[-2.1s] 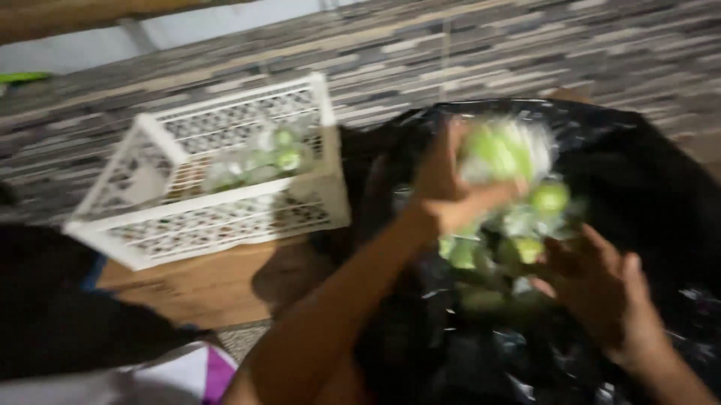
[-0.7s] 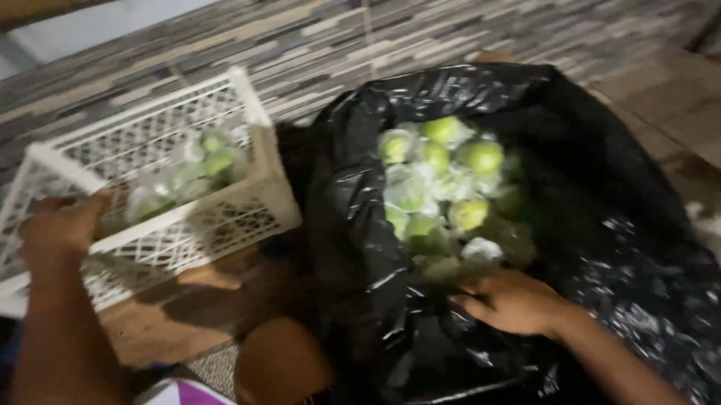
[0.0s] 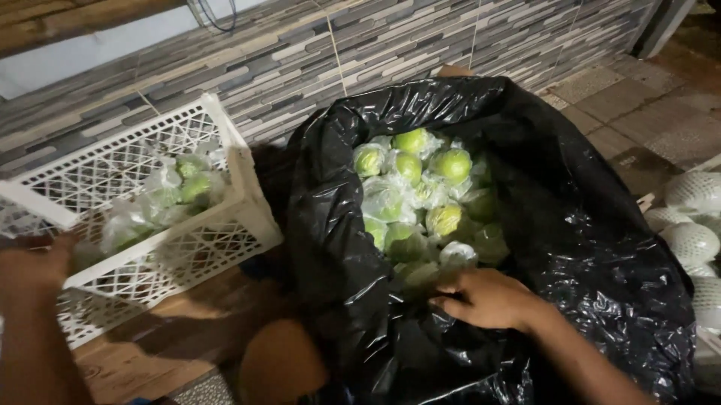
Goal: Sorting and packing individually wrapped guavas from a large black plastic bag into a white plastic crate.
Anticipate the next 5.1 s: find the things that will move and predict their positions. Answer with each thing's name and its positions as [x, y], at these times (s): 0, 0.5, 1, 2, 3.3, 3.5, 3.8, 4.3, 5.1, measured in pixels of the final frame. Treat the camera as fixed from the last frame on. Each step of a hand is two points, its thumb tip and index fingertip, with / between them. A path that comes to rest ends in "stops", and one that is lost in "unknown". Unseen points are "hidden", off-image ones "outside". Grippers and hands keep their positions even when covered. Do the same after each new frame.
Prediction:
green guava in clear wrap: [81, 254] [78, 261] [71, 273] stops
green guava in loose clear wrap: [386, 200] [386, 200] [386, 200] [405, 170] [406, 168] [314, 111] [99, 174] [79, 216] [50, 278]
round green guava in clear wrap: [407, 168] [407, 168] [407, 168] [407, 168] [407, 168] [407, 168] [407, 168] [407, 168] [398, 203]
right hand: [432, 302]/[438, 307] [441, 304]/[436, 288] [415, 241]/[398, 232] [436, 163]/[430, 176] [431, 179]/[446, 138] [429, 181]/[440, 140] [423, 186]/[427, 146] [431, 183]/[435, 151] [459, 152]/[466, 145]

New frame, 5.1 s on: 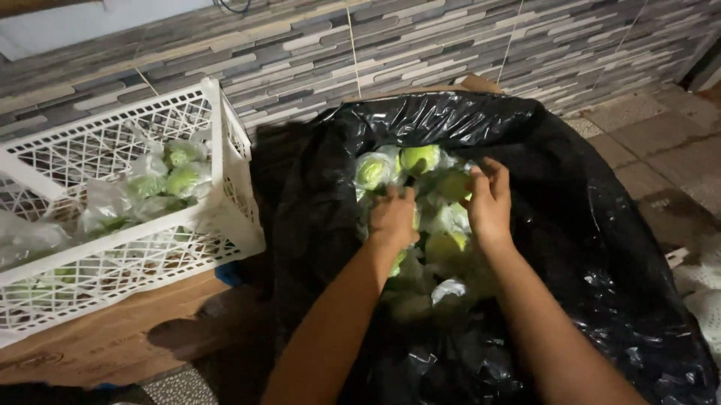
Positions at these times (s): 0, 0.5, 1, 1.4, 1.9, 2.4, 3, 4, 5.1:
round green guava in clear wrap: [403, 214] [437, 183] [430, 184] [421, 188] [175, 95] [102, 192] [95, 202] stops
pale green guava in knotted wrap: hidden hidden hidden hidden [390, 210] [390, 210] [390, 210] [437, 184] [429, 191]
left hand: [414, 238]/[407, 194] [447, 204]/[428, 158] [432, 175]/[421, 179] [435, 207]/[413, 182] [197, 76]/[170, 80] [92, 186]/[52, 191] [372, 143]/[385, 137] [451, 199]/[440, 152] [428, 197]/[422, 175]
right hand: [476, 169]/[485, 162] [457, 168]/[442, 181] [422, 214]/[449, 152] [475, 176]/[493, 150] [475, 177]/[484, 152] [475, 173]/[477, 152] [558, 172]/[561, 162] [502, 154]/[443, 154] [418, 217]/[433, 179]

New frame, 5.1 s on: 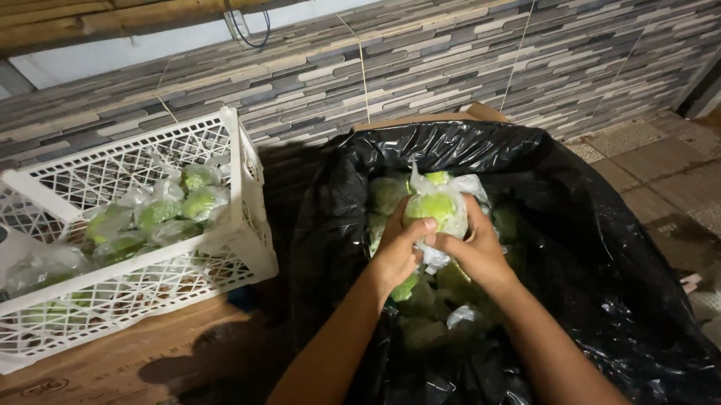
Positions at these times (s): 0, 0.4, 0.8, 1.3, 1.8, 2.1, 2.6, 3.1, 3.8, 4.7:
pale green guava in knotted wrap: [435, 211] [428, 213] [427, 212] [437, 217] [447, 215] [517, 198] [445, 241] hidden hidden hidden
small green wrapped guava: [403, 287] [403, 287] [403, 287] [403, 287] [403, 287] [403, 287] [398, 270] [421, 242] hidden [422, 265]
large green wrapped guava: hidden hidden hidden hidden hidden hidden hidden hidden [421, 253] [445, 217]
left hand: [436, 218]/[429, 197] [408, 188]/[442, 191] [436, 214]/[432, 192] [454, 240]/[431, 196] [470, 249]/[435, 187] [405, 230]/[408, 228] [422, 287]/[415, 275] [413, 233]/[401, 217] [469, 274]/[425, 249] [454, 240]/[431, 192]
right hand: [426, 238]/[440, 201] [459, 214]/[439, 191] [450, 217]/[439, 196] [452, 221]/[447, 191] [447, 212]/[447, 206] [541, 181]/[523, 186] [442, 226]/[471, 226] [441, 226]/[444, 237] [463, 217]/[473, 219] [447, 216]/[452, 207]

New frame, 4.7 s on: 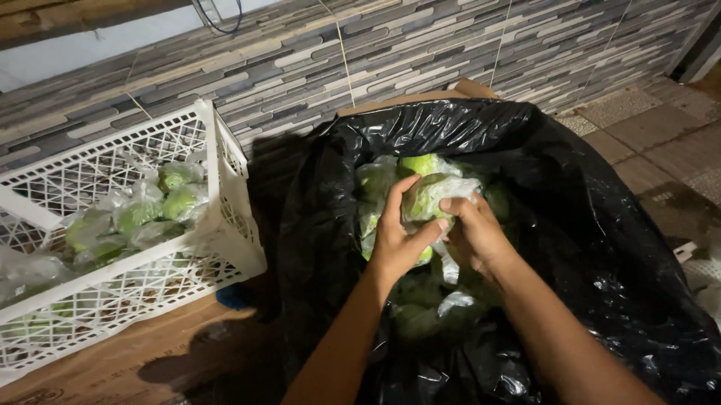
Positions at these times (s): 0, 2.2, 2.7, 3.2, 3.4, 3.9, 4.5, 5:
large green wrapped guava: [435, 201] [175, 193] [173, 193] [169, 200] stops
oblong green wrapped guava: hidden hidden hidden hidden hidden [386, 183] [408, 187] [422, 229]
left hand: [445, 224]/[419, 176] [205, 203]/[167, 178] [204, 203]/[167, 178] [217, 145]/[198, 130] [382, 163]/[374, 138] [382, 194]/[370, 166] [422, 188]/[391, 183] [426, 225]/[424, 207]

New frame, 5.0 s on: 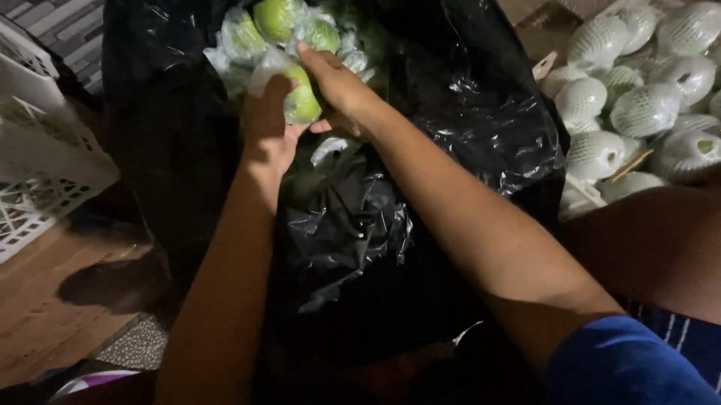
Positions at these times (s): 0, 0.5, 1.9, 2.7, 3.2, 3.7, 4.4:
oblong green wrapped guava: [291, 92] [287, 89] [308, 60] [290, 68] [304, 69] [305, 65] [309, 59]
left hand: [290, 84]/[290, 67] [297, 84]/[275, 66] [322, 86]/[288, 57] [290, 59]/[295, 73] [261, 47]/[313, 81] [309, 66]/[321, 78] [314, 66]/[312, 66]
right hand: [300, 44]/[297, 62] [302, 33]/[312, 57] [325, 28]/[314, 46] [314, 63]/[314, 55] [295, 90]/[303, 72] [325, 44]/[304, 46] [310, 44]/[309, 44]

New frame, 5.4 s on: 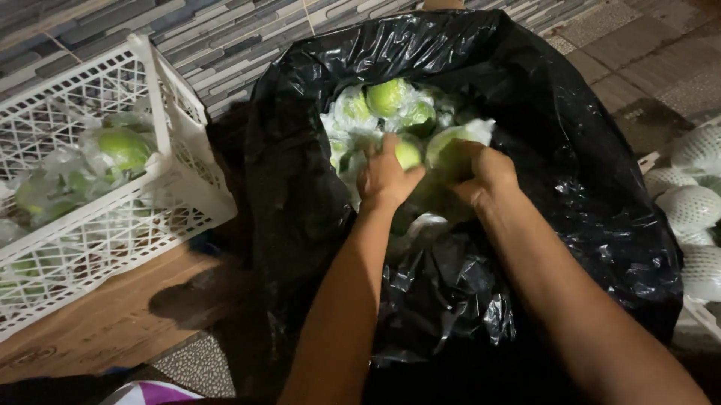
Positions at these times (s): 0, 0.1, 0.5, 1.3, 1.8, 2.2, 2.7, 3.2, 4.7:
oblong green wrapped guava: [455, 152] [444, 142] [433, 121] stops
green guava in long-tailed wrap: [354, 107] [354, 107] [354, 107] [359, 111] [377, 108] [376, 106] [406, 92] [436, 145] [19, 148]
left hand: [420, 170]/[396, 142] [416, 154]/[390, 135] [435, 182]/[413, 184] [390, 97]/[368, 97] [399, 116]/[352, 107] [396, 109]/[352, 113] [423, 116]/[398, 96] [457, 144]/[438, 131] [25, 130]/outside
right hand: [455, 132]/[472, 148] [460, 136]/[474, 145] [473, 130]/[482, 116] [456, 119]/[472, 98] [464, 127]/[471, 109] [454, 122]/[458, 110] [444, 117]/[442, 120] [463, 104]/[428, 121] [446, 129]/[448, 103]

